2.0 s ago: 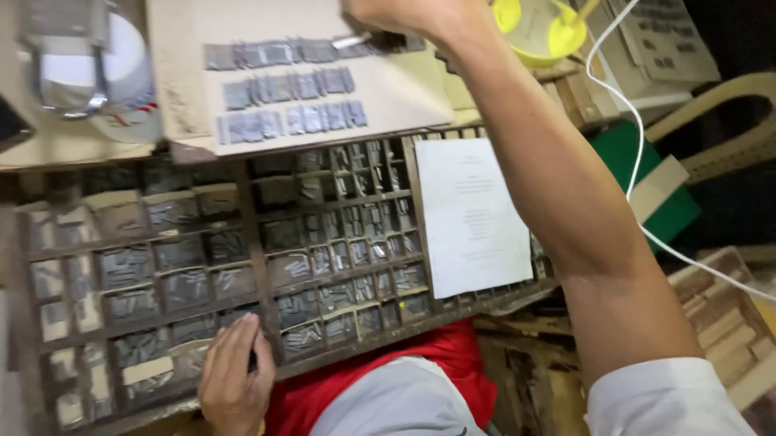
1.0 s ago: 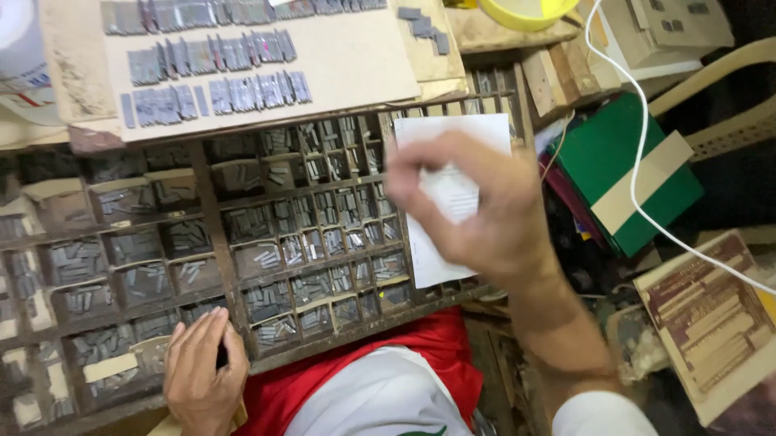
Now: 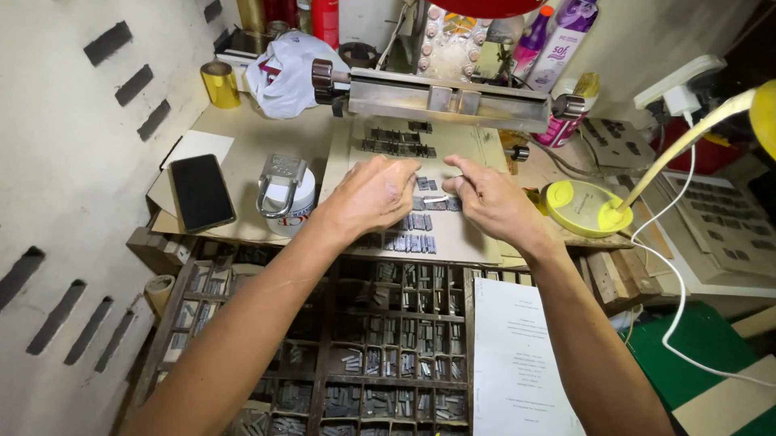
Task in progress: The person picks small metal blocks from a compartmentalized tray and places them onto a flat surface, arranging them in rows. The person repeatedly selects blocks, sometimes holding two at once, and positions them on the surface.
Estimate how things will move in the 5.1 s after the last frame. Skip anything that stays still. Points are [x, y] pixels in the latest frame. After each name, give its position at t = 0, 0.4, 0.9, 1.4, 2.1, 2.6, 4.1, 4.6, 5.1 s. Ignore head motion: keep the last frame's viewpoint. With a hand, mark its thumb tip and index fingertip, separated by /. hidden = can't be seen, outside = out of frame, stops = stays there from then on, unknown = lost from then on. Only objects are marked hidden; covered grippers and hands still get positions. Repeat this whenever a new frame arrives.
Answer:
left hand: [411, 186]/[407, 195] [409, 187]/[406, 200] [325, 189]/[349, 175] [252, 368]/[240, 378] [228, 397]/[230, 386] [229, 402]/[236, 385] [180, 417]/[185, 411] [183, 401]/[179, 422] [195, 383]/[187, 404]
right hand: [462, 183]/[443, 164] [462, 182]/[441, 159] [498, 215]/[483, 182] [463, 421]/[460, 412] [457, 429]/[450, 420] [453, 433]/[448, 423] [451, 405]/[449, 400] stops

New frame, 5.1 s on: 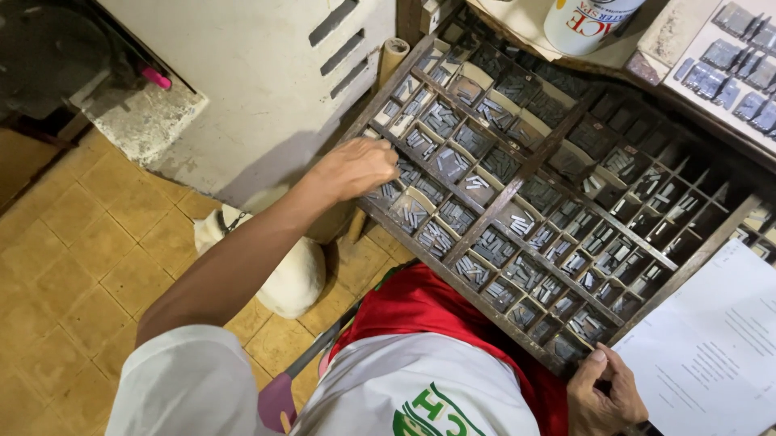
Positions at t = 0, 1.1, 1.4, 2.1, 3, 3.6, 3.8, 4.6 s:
thin metal type block: hidden hidden hidden hidden [610, 359] [584, 359] stops
left hand: [389, 170]/[376, 181] [387, 191]/[389, 190] [381, 200]/[379, 196] [441, 264]/[458, 253] [542, 333]/[542, 313] [545, 339]/[554, 335] [546, 344]/[557, 335] [528, 345]/[541, 330]
right hand: [604, 351]/[604, 345] [622, 368]/[619, 359] [702, 308]/[697, 303] [697, 281]/[698, 267] [613, 367]/[626, 352] [594, 374]/[587, 366] stops

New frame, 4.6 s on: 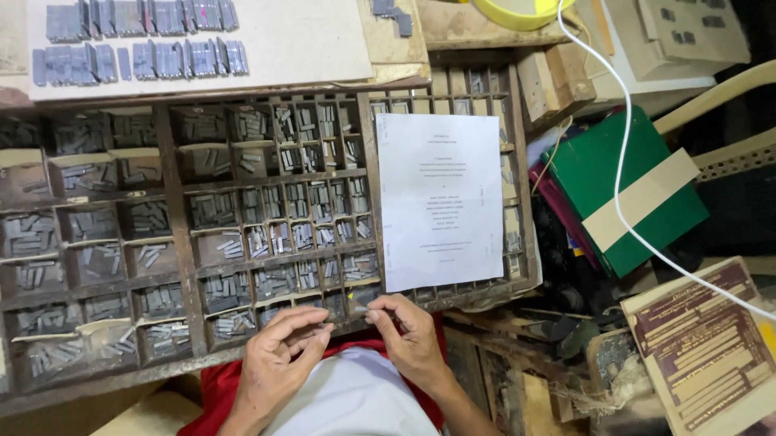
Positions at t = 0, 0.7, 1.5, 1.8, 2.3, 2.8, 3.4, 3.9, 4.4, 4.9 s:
thin metal type block: [361, 311] [364, 306] [350, 313] [349, 314] [351, 321] [358, 325] hidden hidden hidden outside
left hand: [327, 338]/[327, 316] [328, 326]/[329, 298] [324, 318]/[330, 293] [324, 318]/[330, 300] [345, 337]/[336, 313] [342, 330]/[344, 309] [349, 336]/[352, 307] [355, 344]/[362, 312] [304, 314]/[300, 278] [290, 294]/[283, 261]
right hand: [372, 311]/[366, 310] [378, 311]/[372, 307] [372, 319]/[367, 313] [371, 322]/[367, 315] [365, 319]/[354, 320] [367, 319]/[357, 321] [357, 323]/[354, 323] [363, 320]/[359, 320] [383, 234]/[376, 226] outside

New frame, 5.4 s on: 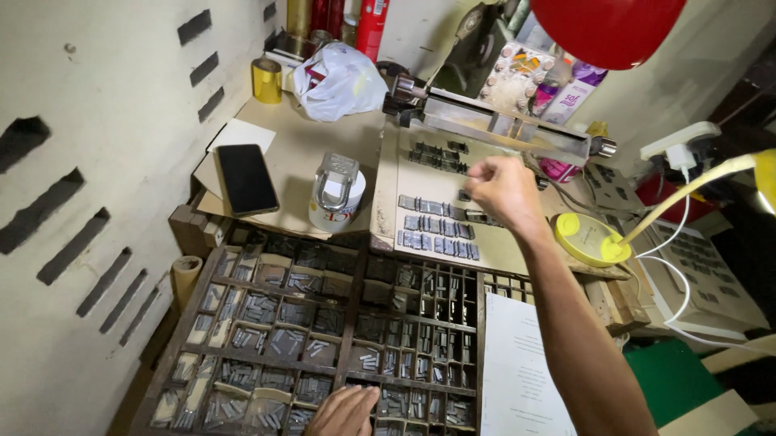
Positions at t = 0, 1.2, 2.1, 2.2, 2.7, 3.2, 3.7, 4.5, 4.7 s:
small cluster of metal type blocks: [464, 195] [432, 179] [418, 196] [420, 196] [416, 195] [429, 194] [413, 192] hidden hidden
thin metal type block: [467, 173] [409, 194] stops
left hand: [373, 419]/[378, 389] [368, 430]/[381, 400] [367, 429]/[382, 401] [369, 431]/[382, 401] [361, 430]/[379, 401] [371, 432]/[385, 399] [359, 426]/[376, 397] [351, 428]/[368, 412] [350, 430]/[369, 414]
right hand: [469, 188]/[464, 189] [434, 181]/[426, 185] [420, 195]/[423, 191] [420, 196]/[424, 191] [420, 186]/[426, 188] [551, 220]/[545, 219] [409, 184]/[419, 197] unknown

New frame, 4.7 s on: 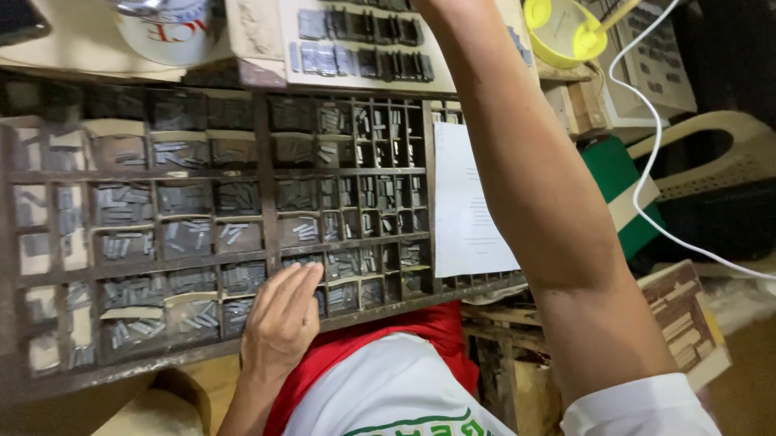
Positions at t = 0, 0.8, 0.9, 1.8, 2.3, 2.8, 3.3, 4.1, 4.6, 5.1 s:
small cluster of metal type blocks: hidden hidden hidden outside outside [175, 105] stops
thin metal type block: hidden hidden hidden hidden hidden hidden hidden [365, 265] [257, 283] [259, 321]
left hand: [302, 286]/[319, 267] [295, 292]/[315, 272] [307, 294]/[322, 274] [323, 289]/[337, 264] [318, 304]/[330, 279] [321, 297]/[333, 288] [324, 297]/[339, 288] [342, 298]/[341, 281] [253, 303]/[260, 283] [259, 335]/[263, 322]

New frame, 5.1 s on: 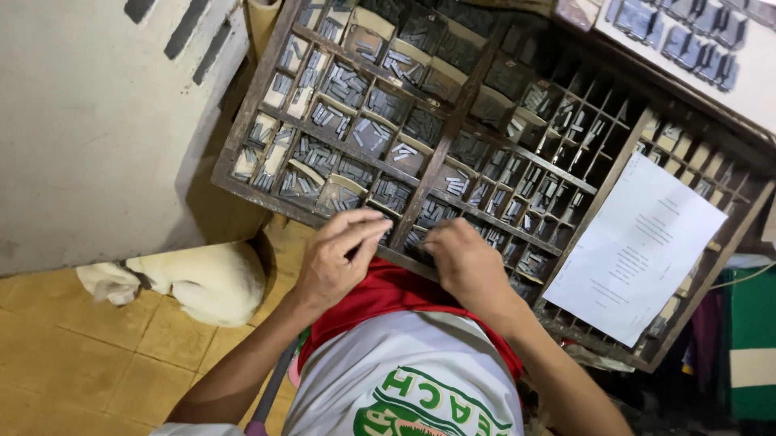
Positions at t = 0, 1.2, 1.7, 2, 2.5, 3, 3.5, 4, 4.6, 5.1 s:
thin metal type block: hidden hidden hidden hidden hidden [462, 196] [484, 253] [478, 262] [470, 268] hidden
left hand: [379, 234]/[390, 224] [409, 258]/[423, 240] [414, 250]/[411, 229] [376, 206]/[382, 188] [365, 198]/[375, 187] [395, 225]/[404, 219] [472, 260]/[485, 253] [473, 264]/[488, 244] [464, 276]/[478, 255] [419, 232]/[424, 221]
right hand: [432, 245]/[430, 242] [441, 237]/[435, 245] [415, 239]/[408, 239] [405, 106]/[400, 114] [385, 84]/[389, 71] [473, 201]/[464, 191] [488, 258]/[503, 229] [497, 264]/[495, 234] [470, 272]/[469, 266] [448, 111]/[441, 106]

